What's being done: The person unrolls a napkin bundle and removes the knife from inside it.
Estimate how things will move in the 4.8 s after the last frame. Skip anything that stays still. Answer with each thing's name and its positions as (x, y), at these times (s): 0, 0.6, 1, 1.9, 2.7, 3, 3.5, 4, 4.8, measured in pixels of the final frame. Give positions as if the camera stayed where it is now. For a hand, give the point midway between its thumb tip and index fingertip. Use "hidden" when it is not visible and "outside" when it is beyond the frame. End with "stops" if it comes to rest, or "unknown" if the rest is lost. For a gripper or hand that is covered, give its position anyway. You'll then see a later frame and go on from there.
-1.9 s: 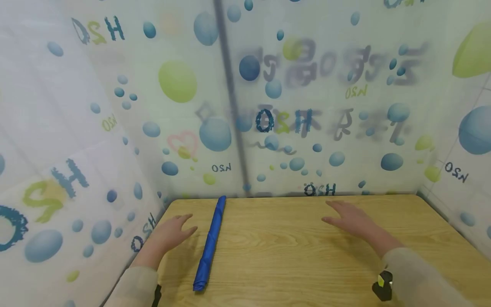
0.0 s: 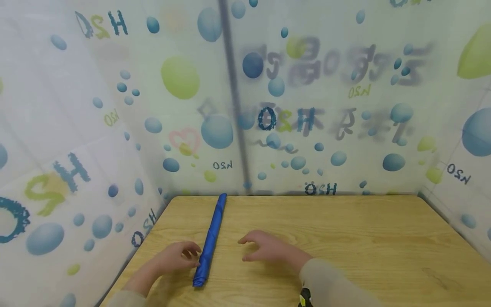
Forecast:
blue cloth napkin: (212, 240) (212, 240) (212, 236) (213, 236) (218, 235) (221, 235) (222, 236) (222, 237) (227, 238)
left hand: (197, 259) (198, 262) (198, 262) (197, 261) (197, 270) (200, 273) (202, 274) stops
right hand: (236, 250) (210, 267) (203, 264) (204, 261) (213, 262) (216, 262) (212, 266) (210, 270) (219, 271)

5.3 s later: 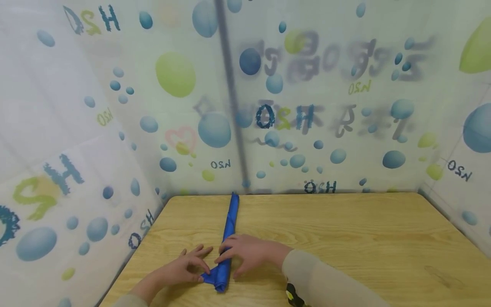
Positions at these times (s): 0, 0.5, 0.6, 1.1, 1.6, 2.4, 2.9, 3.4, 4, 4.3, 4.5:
blue cloth napkin: (228, 238) (233, 237) (234, 237) (238, 236) (243, 236) (244, 249) (246, 252) (246, 257) stops
right hand: (219, 270) (226, 270) (227, 270) (230, 269) (235, 268) (241, 271) (247, 269) (251, 267) (256, 269) stops

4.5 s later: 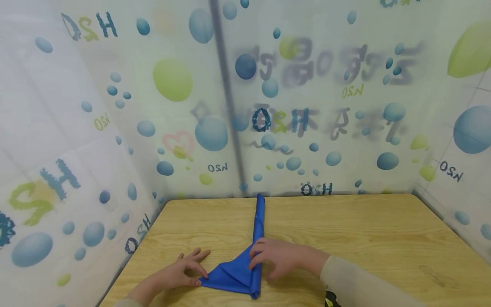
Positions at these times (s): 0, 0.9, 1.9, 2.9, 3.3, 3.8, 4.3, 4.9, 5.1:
blue cloth napkin: (245, 259) (250, 259) (254, 261) (258, 261) (260, 261) (263, 259) stops
right hand: (253, 275) (264, 278) (272, 279) (278, 278) (281, 280) (291, 279) stops

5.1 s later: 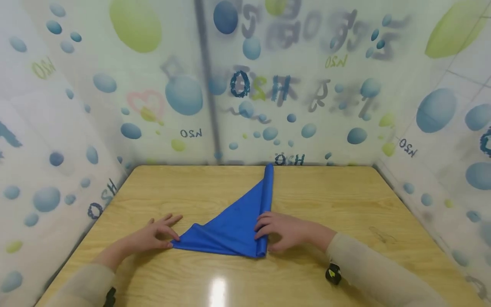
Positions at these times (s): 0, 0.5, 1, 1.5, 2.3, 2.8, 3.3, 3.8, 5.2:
blue cloth napkin: (236, 224) (238, 223) (240, 222) (244, 222) (244, 221) (243, 220) (245, 219) (246, 219) (249, 217)
right hand: (258, 244) (261, 244) (267, 243) (277, 243) (272, 244) (272, 240) (277, 240) (283, 240) (287, 241)

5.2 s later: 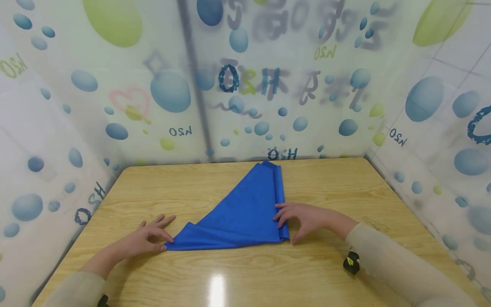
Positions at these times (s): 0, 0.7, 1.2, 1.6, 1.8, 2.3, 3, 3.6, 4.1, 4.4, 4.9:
blue cloth napkin: (243, 215) (245, 214) (246, 214) (247, 213) (248, 213) (250, 213) (251, 212) (253, 212) stops
right hand: (282, 237) (285, 236) (291, 236) (291, 237) (292, 237) (300, 237) (299, 238) (307, 238) (313, 236) (311, 236) (315, 235)

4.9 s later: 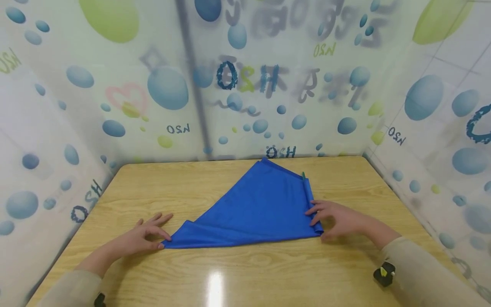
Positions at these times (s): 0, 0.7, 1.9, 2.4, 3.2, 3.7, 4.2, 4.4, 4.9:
iridescent table knife: (304, 176) (309, 179) (315, 179) (319, 181) (324, 183) (320, 184) (318, 185) (322, 184) (326, 188)
left hand: (162, 244) (162, 244) (163, 244) (162, 244) (161, 245) (155, 246) (150, 247) stops
right hand: (313, 233) (318, 233) (328, 231) (328, 231) (337, 228) (328, 229) (330, 229) (334, 229) (336, 228)

